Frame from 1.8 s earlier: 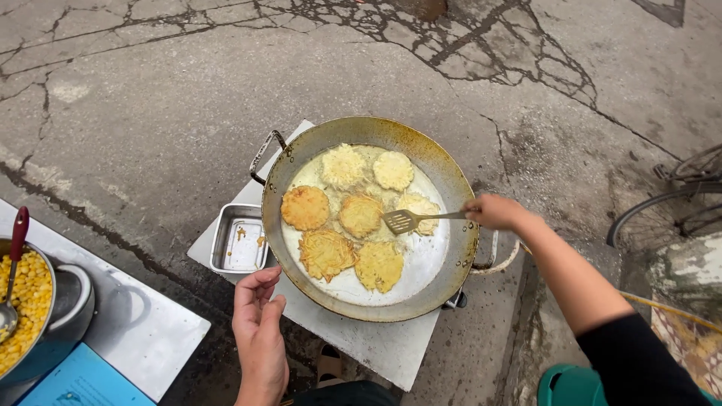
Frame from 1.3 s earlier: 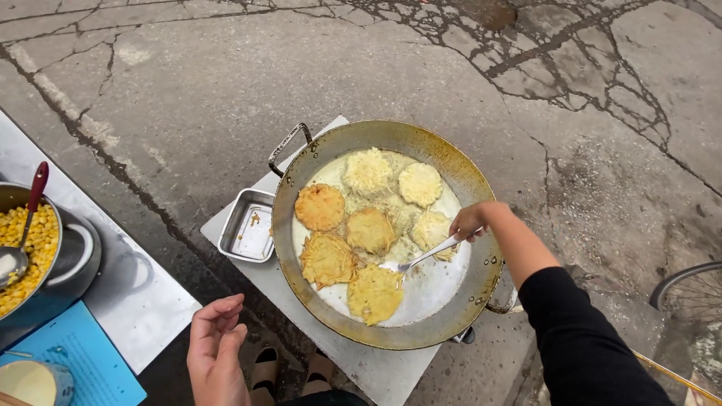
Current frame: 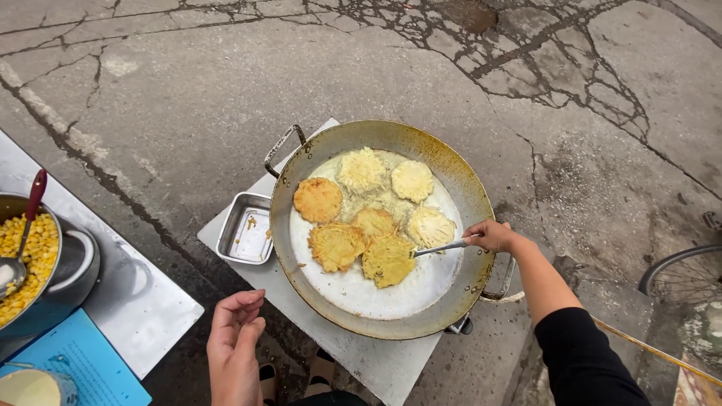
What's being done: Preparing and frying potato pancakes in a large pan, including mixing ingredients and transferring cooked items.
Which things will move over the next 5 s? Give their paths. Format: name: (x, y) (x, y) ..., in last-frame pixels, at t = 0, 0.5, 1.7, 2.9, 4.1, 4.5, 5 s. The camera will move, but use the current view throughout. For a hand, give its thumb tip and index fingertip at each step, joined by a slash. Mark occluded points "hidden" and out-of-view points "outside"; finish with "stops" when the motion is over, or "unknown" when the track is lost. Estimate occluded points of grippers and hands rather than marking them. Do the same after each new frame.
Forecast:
slotted metal spatula: (434, 249) (419, 239) (418, 285) (411, 223) (349, 186) (310, 209) (262, 246)
yellow potato pancake: (388, 261) (368, 250) (361, 308) (380, 291) stops
left hand: (258, 322)/(256, 299) (269, 315)/(270, 293) (271, 320)/(271, 298) (259, 319)/(262, 295) (219, 311)/(219, 288) (167, 327)/(162, 305) (102, 368)/(108, 355)
right hand: (464, 242)/(464, 248) (449, 230)/(449, 233) (475, 276)/(473, 273) (444, 243)/(443, 249) (381, 219)/(381, 220) (335, 263)/(325, 261) (260, 278)/(256, 274)

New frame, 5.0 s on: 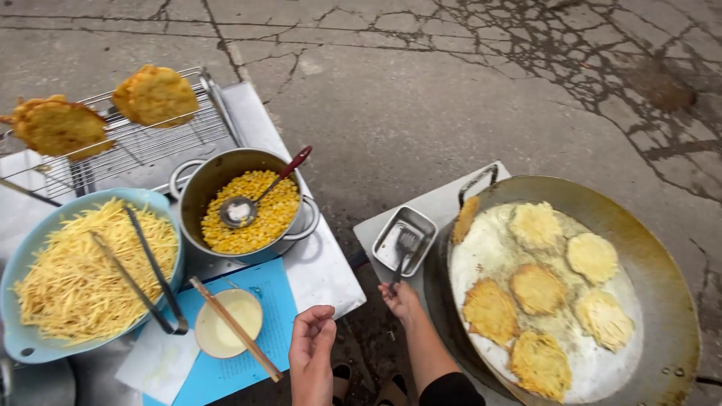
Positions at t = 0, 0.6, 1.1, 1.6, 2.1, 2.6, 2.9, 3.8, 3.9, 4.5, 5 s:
metal tongs: (147, 274) (127, 258) (388, 301) (510, 256) (587, 252) (147, 36) (131, 36) outside outside (587, 355) (548, 373)
golden-brown fried pancake: (465, 220) (465, 220) (465, 220) (473, 220) (465, 193) (131, 94) (149, 98) (157, 98) stops
left hand: (328, 321)/(329, 311) (259, 340)/(247, 332) (353, 337)/(354, 328) (424, 330)/(423, 319) (358, 303)/(363, 292) (282, 282)/(289, 276) (276, 281)/(279, 277) (273, 258)/(278, 254) (282, 258)/(287, 251) (455, 338)/(459, 328) (449, 366)/(452, 356)
right hand: (392, 286)/(390, 281) (139, 311)/(154, 255) (373, 322)/(372, 268) (505, 300)/(522, 270) (624, 303)/(592, 240) (243, 45)/(198, 32) (217, 37)/(176, 28) (192, 6)/outside (204, 31)/outside (581, 398)/(600, 378) outside/(558, 376)

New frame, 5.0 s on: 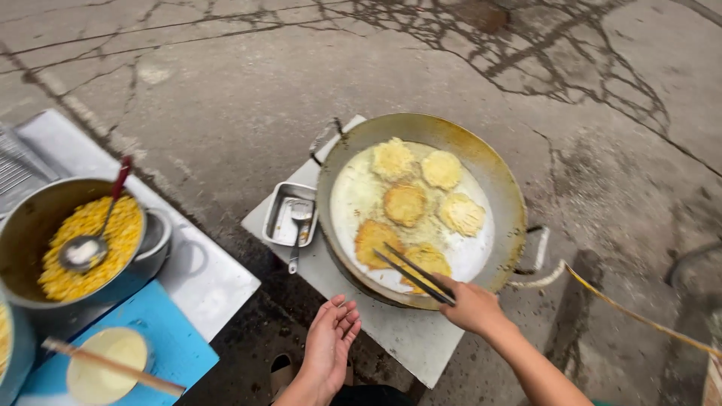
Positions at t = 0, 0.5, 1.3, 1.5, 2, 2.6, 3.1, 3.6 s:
metal tongs: (415, 274) (239, 244) outside outside outside outside outside outside
wooden chopsticks: (113, 367) (133, 371) outside outside outside outside outside hidden
small cream bowl: (108, 365) (108, 365) (108, 365) (120, 363) (100, 387) outside outside outside
left hand: (338, 307)/(341, 297) (184, 383)/(182, 405) (121, 302)/(177, 301) (137, 378)/(148, 385) outside outside outside outside
right hand: (441, 307)/(433, 274) (283, 286)/(274, 239) (56, 286)/(28, 229) (13, 335)/outside outside outside outside outside

